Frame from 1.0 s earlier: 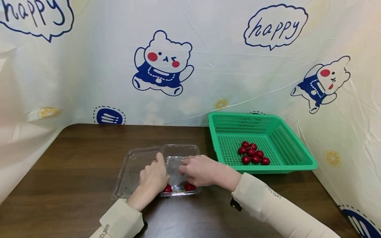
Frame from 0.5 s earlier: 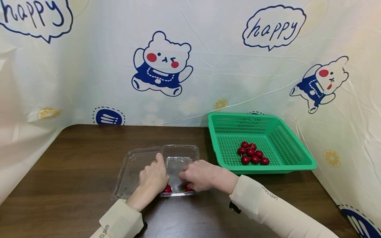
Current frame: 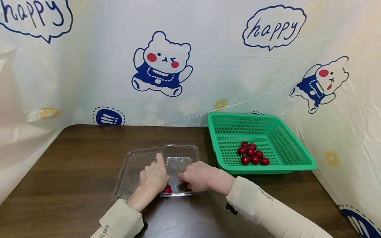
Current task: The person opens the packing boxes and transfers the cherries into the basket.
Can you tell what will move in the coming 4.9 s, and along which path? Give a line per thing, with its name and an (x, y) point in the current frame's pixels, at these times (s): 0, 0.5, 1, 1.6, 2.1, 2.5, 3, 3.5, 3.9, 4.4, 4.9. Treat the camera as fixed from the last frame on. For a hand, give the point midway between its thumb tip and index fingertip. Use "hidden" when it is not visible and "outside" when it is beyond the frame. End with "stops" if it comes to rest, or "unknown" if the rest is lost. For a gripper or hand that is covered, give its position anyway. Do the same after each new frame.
red cherry: (189, 188) hidden hidden hidden hidden hidden hidden hidden (188, 162) (191, 156) (195, 148)
right hand: (181, 186) (180, 180) (177, 178) (176, 181) (176, 180) (176, 181) (174, 180) (177, 174) (180, 165) (182, 158) (186, 151)

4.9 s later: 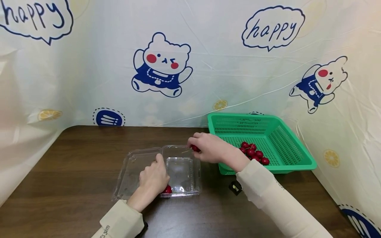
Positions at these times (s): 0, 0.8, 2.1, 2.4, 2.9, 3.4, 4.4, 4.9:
red cherry: (195, 148) (215, 132) (240, 131) (244, 134) (248, 138) (247, 141) (246, 144) (245, 145)
right hand: (186, 151) (205, 136) (229, 134) (234, 136) (239, 142) (239, 145) (240, 148) (241, 148)

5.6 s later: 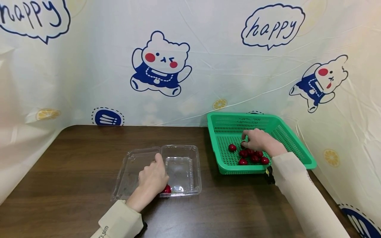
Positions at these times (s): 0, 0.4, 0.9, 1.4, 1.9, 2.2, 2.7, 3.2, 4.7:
red cherry: (167, 189) (167, 189) (167, 189) (167, 189) (167, 189) (167, 189) (167, 189) (167, 189) (172, 179)
right hand: (237, 143) (237, 143) (233, 136) (220, 132) (193, 148) (183, 159) (172, 180) (166, 187) (165, 181)

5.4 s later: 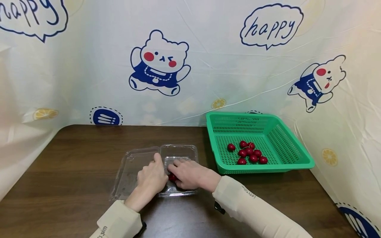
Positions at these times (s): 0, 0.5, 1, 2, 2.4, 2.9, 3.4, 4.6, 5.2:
red cherry: (173, 177) hidden hidden hidden hidden (185, 156) (191, 148) (225, 125) (238, 124)
right hand: (168, 177) (169, 178) (170, 178) (173, 174) (173, 166) (178, 159) (183, 151) (216, 128) (230, 127)

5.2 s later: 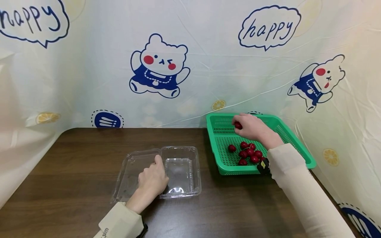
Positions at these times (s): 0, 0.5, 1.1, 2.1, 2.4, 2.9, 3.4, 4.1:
red cherry: (238, 125) (240, 128) (242, 135) (244, 142) stops
right hand: (230, 128) (232, 131) (234, 139) (238, 146) (238, 148) (238, 148) (238, 148) (236, 145)

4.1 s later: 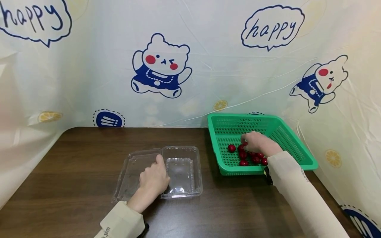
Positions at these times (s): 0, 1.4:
right hand: (237, 147) (226, 140)

